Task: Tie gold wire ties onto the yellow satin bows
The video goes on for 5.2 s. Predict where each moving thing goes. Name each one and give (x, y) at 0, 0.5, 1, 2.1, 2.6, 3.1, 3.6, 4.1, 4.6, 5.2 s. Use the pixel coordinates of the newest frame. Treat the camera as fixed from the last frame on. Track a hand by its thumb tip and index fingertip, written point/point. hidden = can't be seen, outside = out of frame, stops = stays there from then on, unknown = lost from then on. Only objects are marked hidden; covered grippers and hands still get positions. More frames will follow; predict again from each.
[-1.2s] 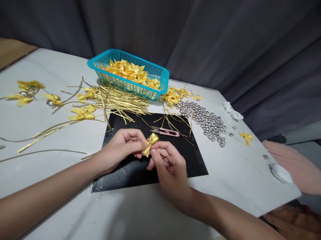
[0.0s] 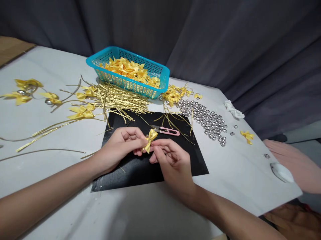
right hand: (153, 146)/(151, 146) (150, 147)/(148, 148) (152, 150)/(145, 150) (154, 149)/(149, 149) (159, 151)/(153, 149) (158, 151)/(152, 151) stops

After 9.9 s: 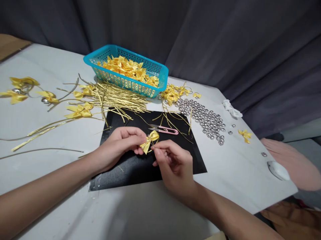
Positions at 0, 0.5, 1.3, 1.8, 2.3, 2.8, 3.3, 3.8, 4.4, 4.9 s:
left hand: (149, 139)/(147, 144) (150, 141)/(146, 145) (148, 147)/(146, 146) (148, 139)/(147, 145) (152, 141)/(149, 139) (152, 143)/(149, 143) (148, 149)/(147, 152) (147, 144)/(149, 141) (146, 138)/(145, 140) (149, 145)/(149, 145)
right hand: (156, 149)/(152, 153) (153, 150)/(149, 151) (150, 148)/(145, 150) (151, 149)/(145, 150) (153, 147)/(147, 148) (152, 148)/(147, 149) (151, 150)/(147, 154) (151, 151)/(147, 152) (155, 150)/(152, 152) (155, 149)/(153, 154)

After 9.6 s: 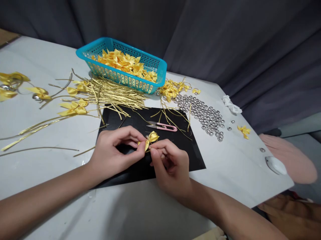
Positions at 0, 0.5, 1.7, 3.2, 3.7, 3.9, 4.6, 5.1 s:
gold wire tie: (149, 149) hidden hidden hidden hidden hidden (154, 144) (150, 149)
left hand: (145, 145)/(145, 146) (146, 145)/(147, 145) (147, 153)/(152, 154) (145, 150)/(147, 153) (147, 152)/(150, 154) (147, 152)/(152, 152) (144, 146)/(149, 148) (143, 146)/(150, 149)
right hand: (151, 151)/(151, 155) (152, 150)/(149, 154) (153, 155)/(147, 154) (149, 153)/(144, 150) (152, 151)/(147, 150) (152, 150)/(148, 149) (163, 140)/(162, 132) (151, 135)/(149, 140)

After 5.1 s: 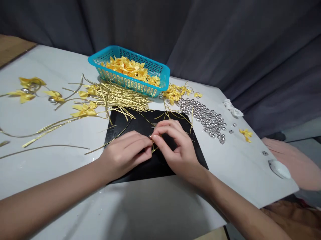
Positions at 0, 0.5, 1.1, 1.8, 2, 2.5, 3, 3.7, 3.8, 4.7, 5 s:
gold wire tie: (155, 148) (157, 146) (155, 146) (154, 147) (157, 146) (156, 149) (159, 141) (156, 142) (156, 143) (155, 115) (156, 115)
right hand: (156, 135)/(155, 140) (162, 123)/(160, 127) (153, 151)/(157, 152) (159, 147)/(156, 152) (169, 120)/(163, 128) (157, 145)/(156, 149) (157, 117)/(155, 121) (140, 106)/(144, 117) (140, 103)/(143, 116) (139, 62)/(141, 87) (145, 65)/(152, 90)

